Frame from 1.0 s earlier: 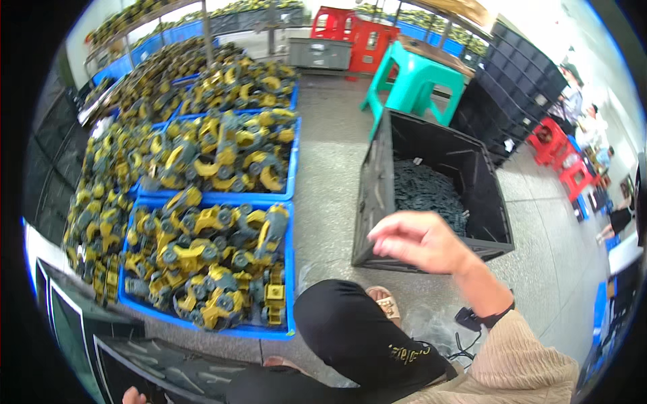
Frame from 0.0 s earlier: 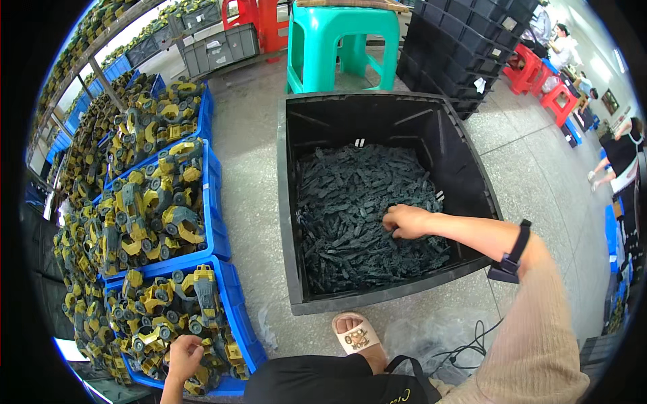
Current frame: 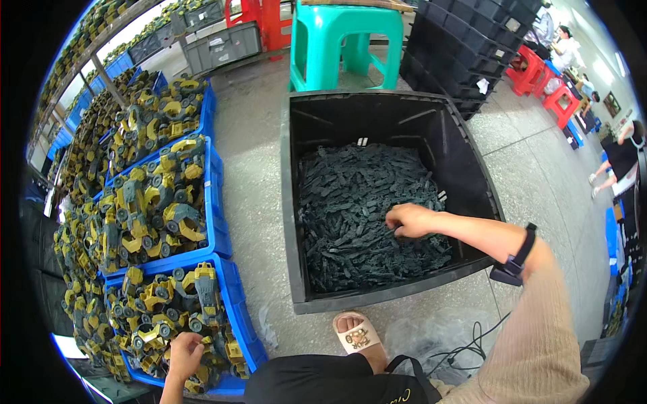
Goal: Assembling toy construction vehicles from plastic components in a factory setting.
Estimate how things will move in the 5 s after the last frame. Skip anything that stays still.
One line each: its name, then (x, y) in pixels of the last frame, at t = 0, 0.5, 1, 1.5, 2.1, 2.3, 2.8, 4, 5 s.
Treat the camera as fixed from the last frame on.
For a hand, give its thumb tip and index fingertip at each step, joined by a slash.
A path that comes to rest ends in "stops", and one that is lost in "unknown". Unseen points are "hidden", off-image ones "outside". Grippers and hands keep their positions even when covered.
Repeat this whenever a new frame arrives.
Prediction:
small dark gray plastic part: hidden (371, 327) (219, 359) (215, 346) (218, 342) stops
left hand: (200, 348)/(199, 342) (211, 351)/(209, 341) (240, 325)/(234, 316) (243, 327)/(237, 315) (240, 332)/(234, 321) stops
right hand: (397, 233)/(392, 224) (368, 322)/(353, 313) (223, 361)/(214, 352) (219, 349)/(212, 341) (222, 345)/(215, 336) stops

